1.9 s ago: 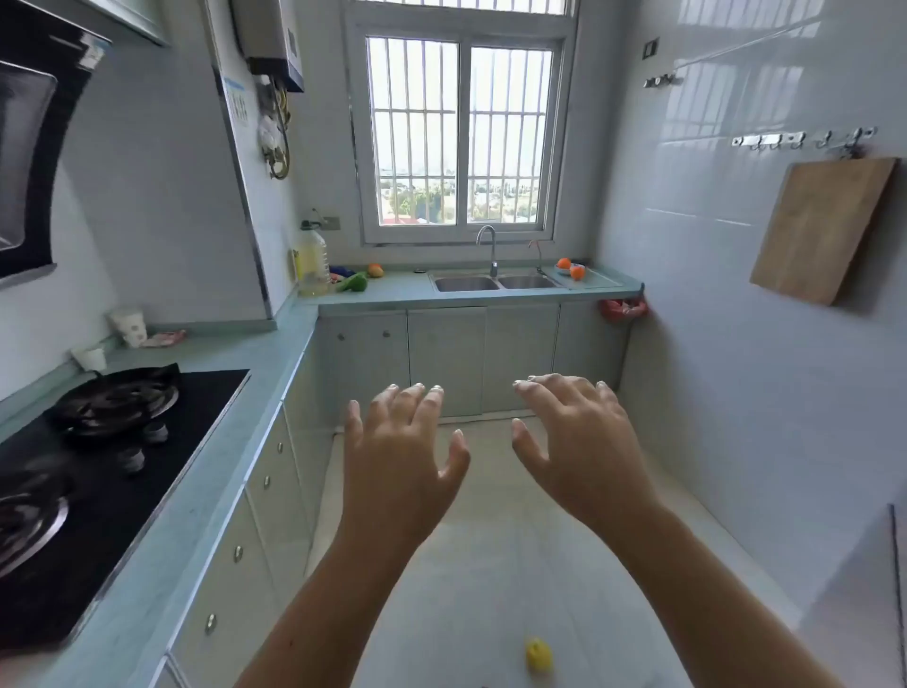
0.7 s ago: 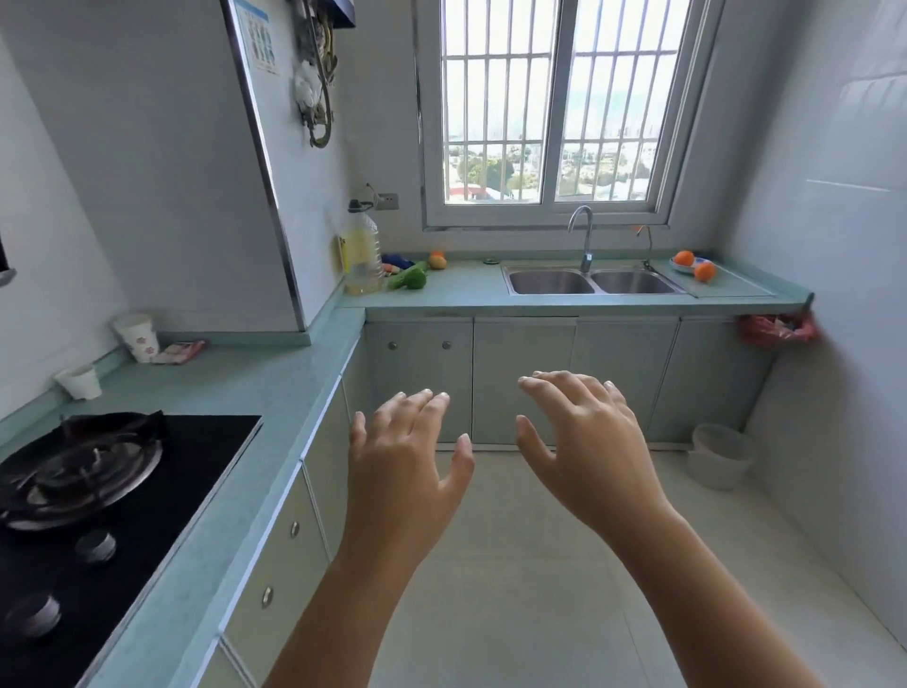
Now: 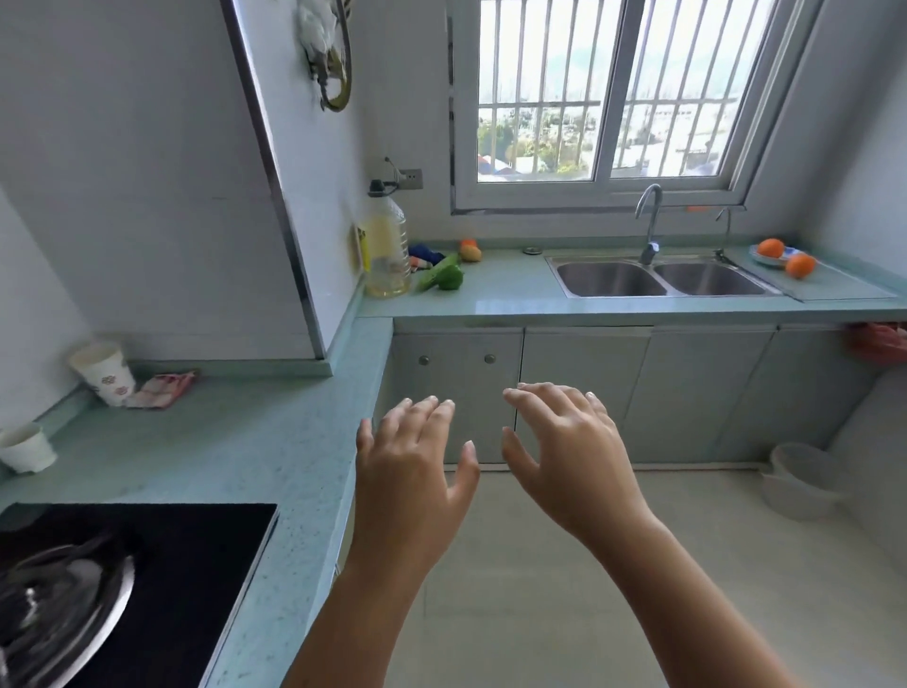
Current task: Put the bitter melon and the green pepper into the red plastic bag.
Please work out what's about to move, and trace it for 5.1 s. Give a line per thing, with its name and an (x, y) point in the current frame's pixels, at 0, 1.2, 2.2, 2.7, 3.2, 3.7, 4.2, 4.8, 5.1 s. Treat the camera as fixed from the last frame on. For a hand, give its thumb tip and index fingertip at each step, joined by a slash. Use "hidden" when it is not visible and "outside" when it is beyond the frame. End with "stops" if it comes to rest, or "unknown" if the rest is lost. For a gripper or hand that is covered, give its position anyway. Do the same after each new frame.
green bitter melon: (435, 274) (435, 274) (435, 274) (435, 274) (435, 274) (440, 272) (442, 269) (444, 253) (437, 259)
green bell pepper: (449, 278) (449, 278) (449, 278) (449, 278) (458, 271) (468, 269) (468, 266) (470, 250) (468, 250)
left hand: (465, 443)/(449, 410) (457, 263)/(452, 262) (440, 258)/(435, 260) (437, 267)/(433, 270) (441, 267)/(436, 270) (444, 272)/(436, 261) (446, 270)/(437, 260) (449, 254)/(437, 244) (445, 259)/(430, 250)
right hand: (508, 427)/(509, 399) (481, 255)/(484, 254) (459, 264)/(459, 257) (449, 276)/(444, 265) (455, 269)/(454, 257) (463, 266)/(467, 256) (463, 263)/(468, 253) (464, 250)/(470, 235) (463, 250)/(467, 234)

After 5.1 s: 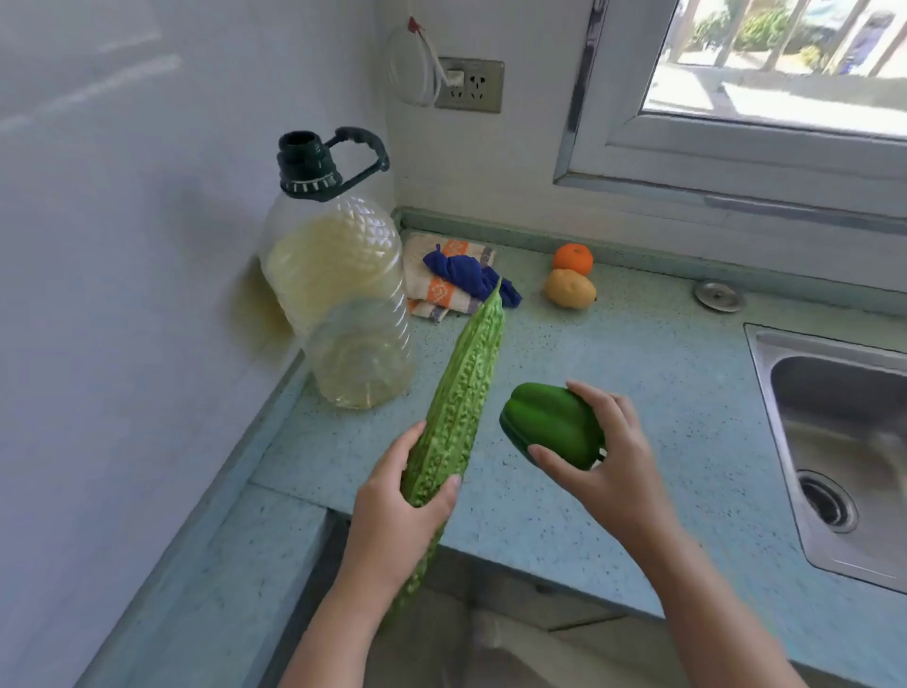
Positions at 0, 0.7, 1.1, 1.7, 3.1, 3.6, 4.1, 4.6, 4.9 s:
green bitter melon: (446, 438) outside outside hidden hidden hidden hidden hidden hidden
green bell pepper: (553, 426) (503, 596) outside hidden hidden hidden hidden hidden hidden
left hand: (461, 477)/(428, 416) outside/(340, 662) outside unknown
right hand: (531, 449)/(561, 381) (490, 640)/(487, 530) outside unknown

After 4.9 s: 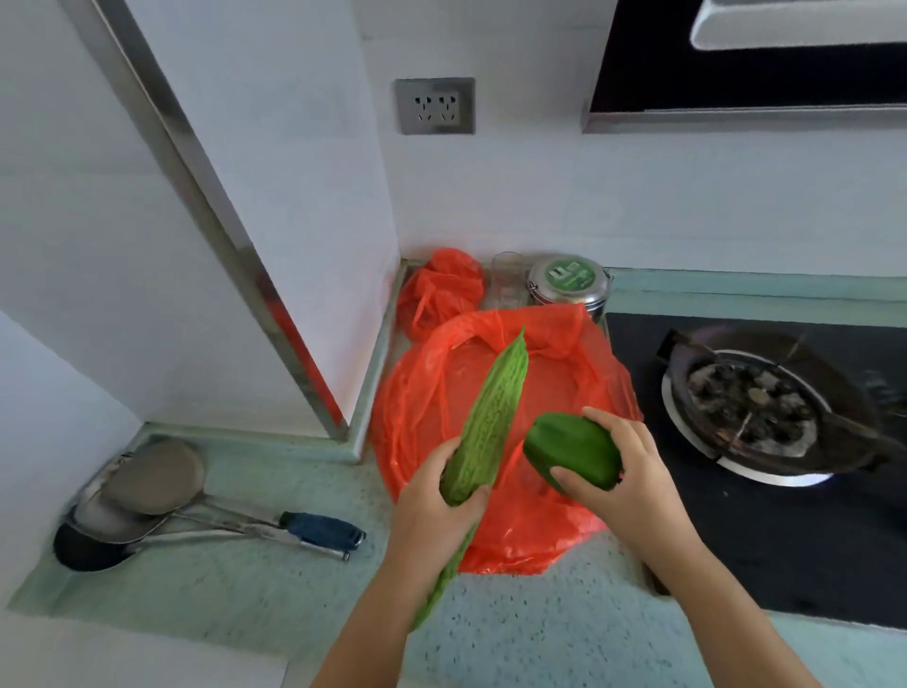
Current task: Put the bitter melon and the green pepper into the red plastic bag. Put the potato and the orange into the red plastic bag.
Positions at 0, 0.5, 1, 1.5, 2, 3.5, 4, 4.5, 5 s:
green bitter melon: (473, 465) (515, 401) (513, 391) (508, 394) (505, 392) (486, 456) hidden hidden hidden
green bell pepper: (572, 452) (585, 397) (569, 382) (558, 383) (560, 386) (563, 444) hidden hidden hidden
left hand: (492, 486)/(470, 433) (522, 433)/(513, 394) (513, 425)/(505, 385) (507, 425)/(497, 383) (494, 424)/(491, 388) outside unknown
right hand: (551, 471)/(577, 404) (561, 422)/(593, 378) (549, 405)/(582, 372) (538, 404)/(575, 369) (547, 408)/(582, 374) outside unknown

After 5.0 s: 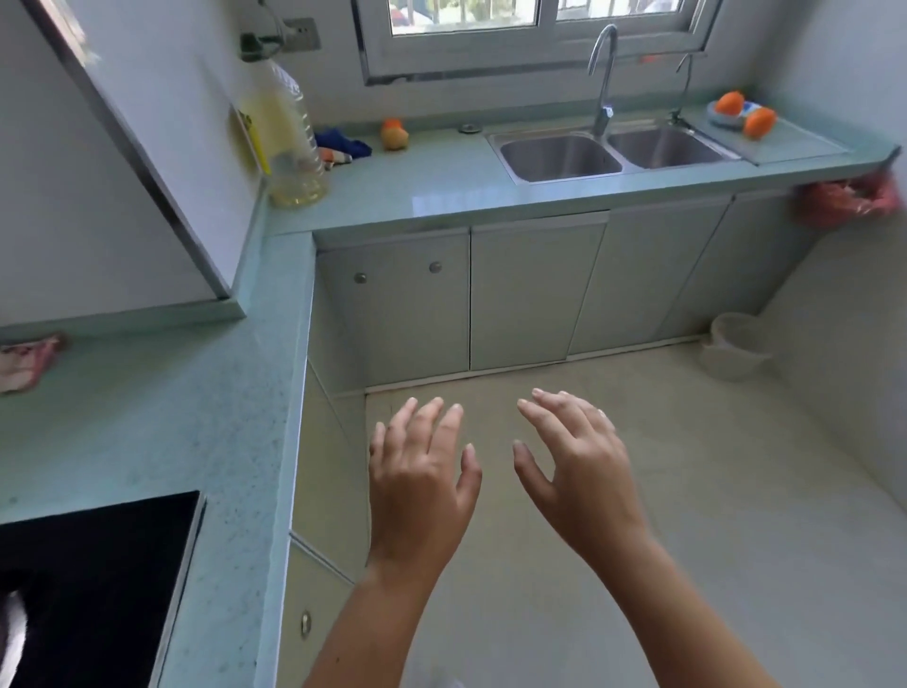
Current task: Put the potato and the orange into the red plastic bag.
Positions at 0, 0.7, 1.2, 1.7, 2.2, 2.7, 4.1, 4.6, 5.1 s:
orange: (391, 125) (391, 125) (391, 125) (391, 125) (391, 125) (391, 125) (389, 122) (398, 118) (407, 108)
left hand: (462, 445)/(452, 411) (497, 231)/(490, 222) (460, 188)/(454, 185) (399, 141)/(395, 141) (400, 123)/(396, 126) (396, 113)/(390, 116) (407, 136)/(395, 128) (405, 130)/(391, 121) (399, 132)/(379, 115)
right hand: (521, 438)/(524, 407) (530, 229)/(532, 223) (491, 180)/(493, 178) (424, 126)/(428, 126) (423, 105)/(426, 106) (414, 100)/(416, 103) (388, 130)/(388, 117) (397, 126)/(399, 114) (405, 115)/(409, 105)

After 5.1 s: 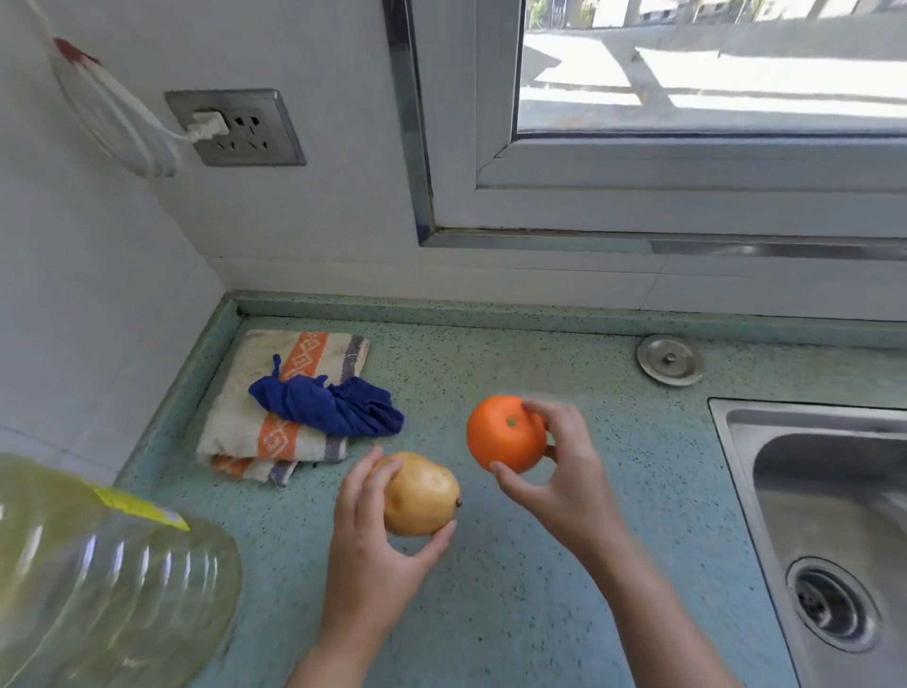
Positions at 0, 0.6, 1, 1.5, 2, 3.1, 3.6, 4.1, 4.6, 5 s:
yellow potato: (417, 494) outside outside hidden hidden hidden hidden hidden hidden hidden
orange: (506, 434) (413, 664) outside hidden hidden hidden hidden hidden hidden hidden
left hand: (459, 526)/(406, 456) outside outside unknown
right hand: (493, 466)/(516, 404) outside/(425, 611) outside unknown

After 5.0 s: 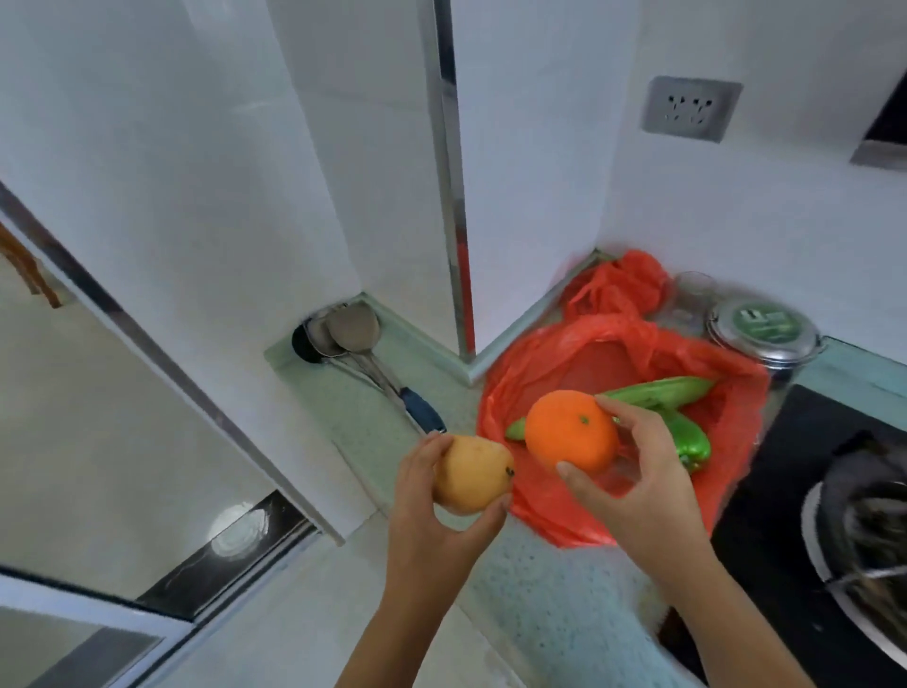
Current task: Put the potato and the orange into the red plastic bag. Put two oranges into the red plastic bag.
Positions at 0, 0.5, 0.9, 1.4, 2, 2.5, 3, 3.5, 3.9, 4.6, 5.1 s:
yellow potato: (472, 474) (535, 395) (549, 366) (568, 373) (569, 371) (570, 370) (561, 372) (561, 372) (561, 372) hidden hidden
orange: (571, 434) (627, 389) (621, 362) (617, 358) (610, 361) (611, 360) (611, 362) (611, 362) (611, 362) hidden hidden
left hand: (509, 498)/(459, 434) (557, 411)/(533, 359) (558, 377)/(556, 339) (576, 389)/(578, 348) (578, 386)/(580, 349) (579, 381)/(584, 348) (573, 380)/(584, 369) (641, 453)/(660, 441) (764, 624)/(802, 613) unknown
right hand: (554, 472)/(594, 403) (602, 404)/(649, 359) (597, 365)/(644, 340) (595, 356)/(641, 339) (592, 360)/(630, 344) (602, 368)/(637, 348) (607, 385)/(635, 378) (670, 482)/(703, 481) outside unknown

